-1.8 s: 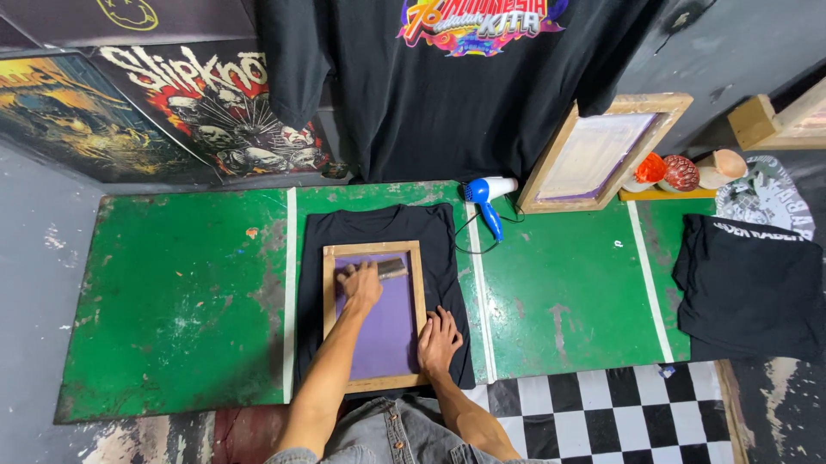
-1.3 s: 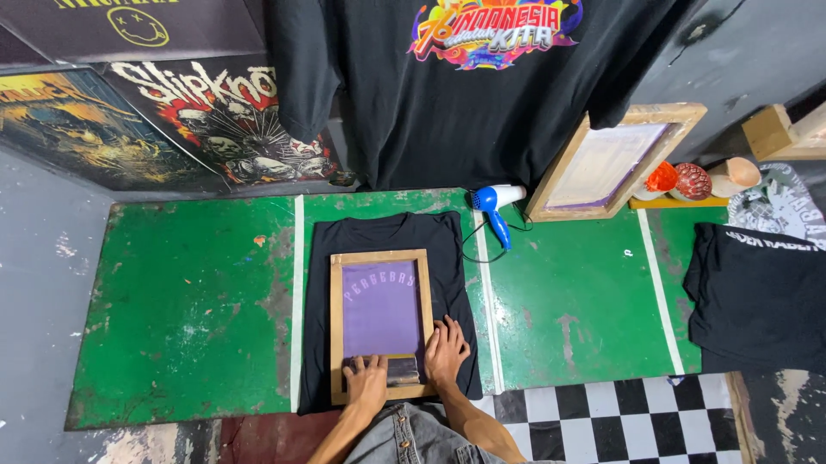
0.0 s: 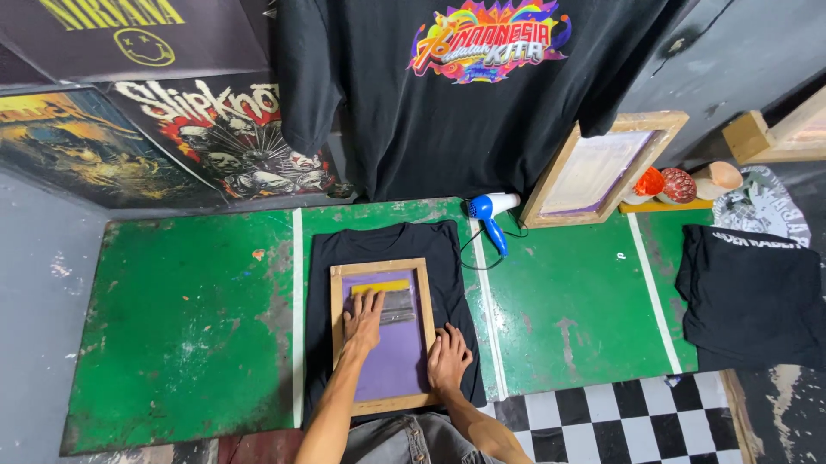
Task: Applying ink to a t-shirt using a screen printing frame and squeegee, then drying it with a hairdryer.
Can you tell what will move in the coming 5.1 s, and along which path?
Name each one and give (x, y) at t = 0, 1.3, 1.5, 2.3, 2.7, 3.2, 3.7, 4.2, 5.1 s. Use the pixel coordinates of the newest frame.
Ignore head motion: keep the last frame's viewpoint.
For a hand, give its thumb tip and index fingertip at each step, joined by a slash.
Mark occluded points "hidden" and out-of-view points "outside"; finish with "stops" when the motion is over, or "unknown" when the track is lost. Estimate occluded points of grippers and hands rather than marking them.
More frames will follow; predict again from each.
wooden screen printing frame with purple mesh: (383, 335) (382, 340) (380, 341) (376, 344) (375, 344) (377, 341) (376, 339) (381, 343) (413, 338)
left hand: (369, 329)/(381, 292) (371, 421)/(369, 403) (370, 421)/(368, 405) (365, 423)/(364, 407) (364, 424)/(364, 405) (370, 421)/(366, 406) (371, 414)/(372, 394) (347, 340)/(328, 329) (366, 344)/(352, 333)
right hand: (437, 341)/(437, 331) (428, 417)/(423, 384) (430, 418)/(423, 387) (428, 428)/(426, 397) (431, 421)/(426, 397) (424, 423)/(427, 398) (414, 416)/(423, 389) (421, 358)/(441, 340) (447, 358)/(457, 338)

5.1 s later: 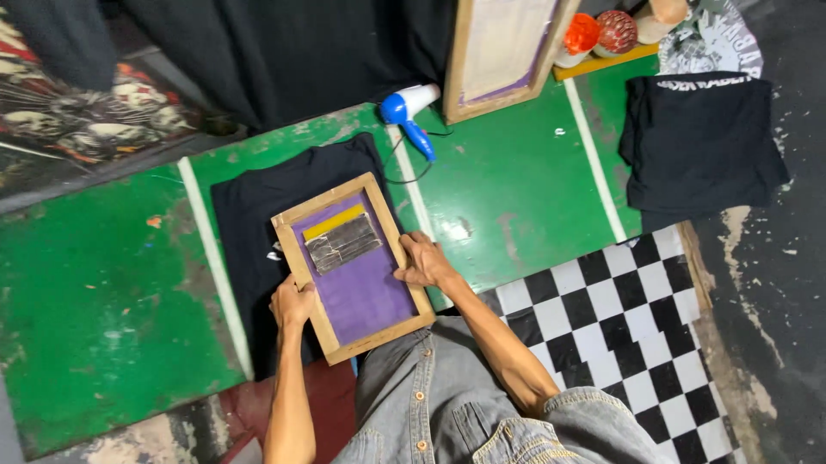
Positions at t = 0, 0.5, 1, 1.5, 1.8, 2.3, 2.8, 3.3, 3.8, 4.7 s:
wooden screen printing frame with purple mesh: (352, 267) (456, 217) (493, 208) (494, 203) (501, 197) (507, 192) stops
blue and white hairdryer: (401, 112) (401, 112) (401, 112) (401, 112) (401, 112) (401, 112) (401, 112) (395, 111) (395, 124) (310, 238)
left hand: (313, 283)/(298, 276) (414, 246)/(399, 235) (451, 224)/(431, 216) (452, 218)/(433, 213) (464, 212)/(440, 207) (459, 235)/(442, 231) (427, 188)/(403, 178) (403, 198)/(383, 192) (397, 237)/(387, 232) (322, 238)/(328, 244)
right hand: (396, 275)/(402, 253) (501, 229)/(507, 207) (535, 219)/(544, 209) (533, 213)/(542, 205) (537, 207)/(546, 201) (526, 217)/(536, 204) (440, 191)/(452, 173) (414, 153)/(420, 136) (417, 162)/(424, 150) (388, 276)/(399, 251)

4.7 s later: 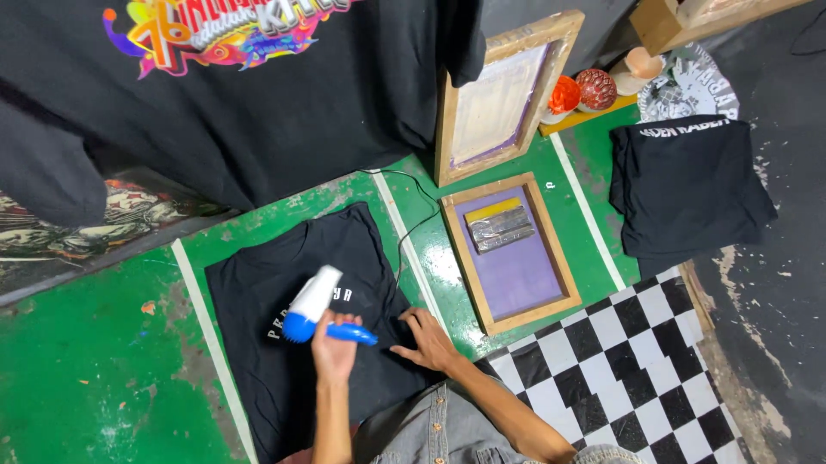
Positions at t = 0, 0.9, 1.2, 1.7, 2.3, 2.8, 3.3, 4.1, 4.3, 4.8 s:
blue and white hairdryer: (310, 318) (290, 373) (307, 403) (321, 403) (293, 370) (359, 339) (403, 323) (320, 343) (390, 299) (334, 327)
left hand: (323, 311)/(328, 318) (307, 358)/(310, 346) (321, 385)/(327, 370) (339, 387)/(337, 373) (328, 370)/(336, 350) (306, 361)/(283, 334) (306, 355)/(292, 330) (313, 355)/(307, 331) (298, 346)/(289, 322) (312, 347)/(296, 324)
right hand: (391, 348)/(400, 319) (395, 348)/(399, 313) (397, 348)/(401, 314) (389, 348)/(391, 329) (307, 395)/(317, 373) (362, 349)/(371, 367) (396, 327)/(399, 344) (322, 358)/(335, 365) (388, 307)/(393, 320) (335, 342)/(347, 350)

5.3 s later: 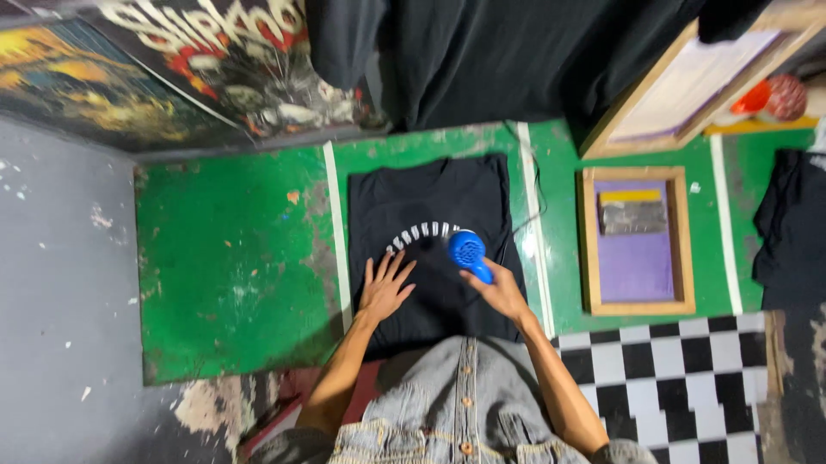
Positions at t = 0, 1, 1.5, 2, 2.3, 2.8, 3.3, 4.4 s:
blue and white hairdryer: (467, 251) (452, 253) (466, 247) (406, 293) (497, 254) (389, 312) (542, 260) (522, 269)
left hand: (414, 286)/(414, 262) (401, 278)/(399, 252) (424, 278)/(404, 251) (389, 266)/(372, 242) (407, 279)/(395, 254) (428, 286)/(428, 258) (403, 263)/(393, 237) (412, 265)/(399, 238)
right hand: (459, 276)/(469, 278) (451, 281)/(453, 278) (458, 278)/(454, 263) (411, 319)/(421, 317) (480, 276)/(489, 287) (407, 334)/(415, 325) (525, 272)/(530, 284) (508, 287)/(514, 294)

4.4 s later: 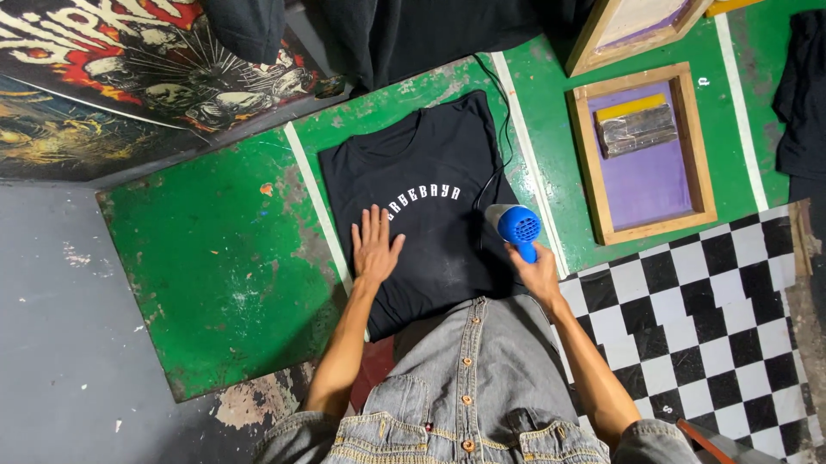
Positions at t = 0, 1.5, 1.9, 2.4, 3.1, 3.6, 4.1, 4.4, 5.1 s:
blue and white hairdryer: (516, 227) (420, 228) (490, 269) (396, 246) (468, 222) (414, 253) (514, 214) (413, 249) (513, 204)
left hand: (403, 237)/(385, 211) (434, 277)/(427, 253) (398, 231)/(386, 203) (433, 270)/(426, 245) (425, 252)/(410, 224) (431, 252)/(419, 223) (417, 249)/(399, 222) (441, 263)/(435, 237) (412, 237)/(397, 211)
right hand: (504, 248)/(511, 255) (417, 254)/(424, 254) (481, 294)/(489, 297) (406, 272)/(407, 261) (461, 246)/(465, 247) (422, 279)/(427, 275) (497, 232)/(500, 239) (423, 276)/(427, 270) (495, 223)/(501, 233)

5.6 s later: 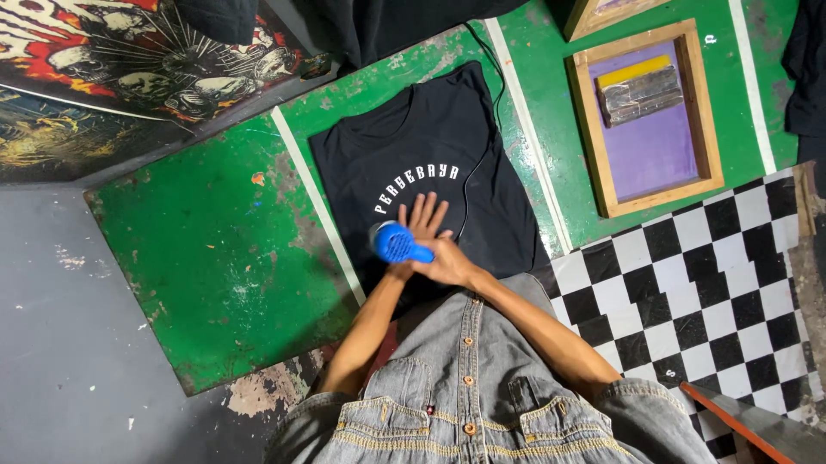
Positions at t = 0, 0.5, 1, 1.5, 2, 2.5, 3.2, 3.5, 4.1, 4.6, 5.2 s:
blue and white hairdryer: (394, 244) (502, 189) (389, 258) (530, 180) (438, 214) (436, 219) (428, 221) (415, 234) (532, 179) (367, 277) (561, 180)
left hand: (451, 232)/(447, 203) (404, 214)/(387, 187) (473, 246)/(474, 216) (400, 209)/(388, 184) (445, 239)/(437, 216) (403, 221)/(401, 194) (441, 230)/(440, 205) (428, 216)/(428, 193) (404, 207)/(390, 184) (462, 238)/(461, 210) (396, 218)/(383, 193)
right hand: (407, 268)/(409, 263) (485, 210)/(490, 218) (398, 277)/(409, 270) (510, 196)/(514, 207) (437, 242)/(440, 237) (438, 246)/(441, 240) (430, 248)/(434, 245) (419, 260)/(427, 256) (507, 199)/(514, 213) (385, 297)/(399, 286) (530, 198)/(532, 212)

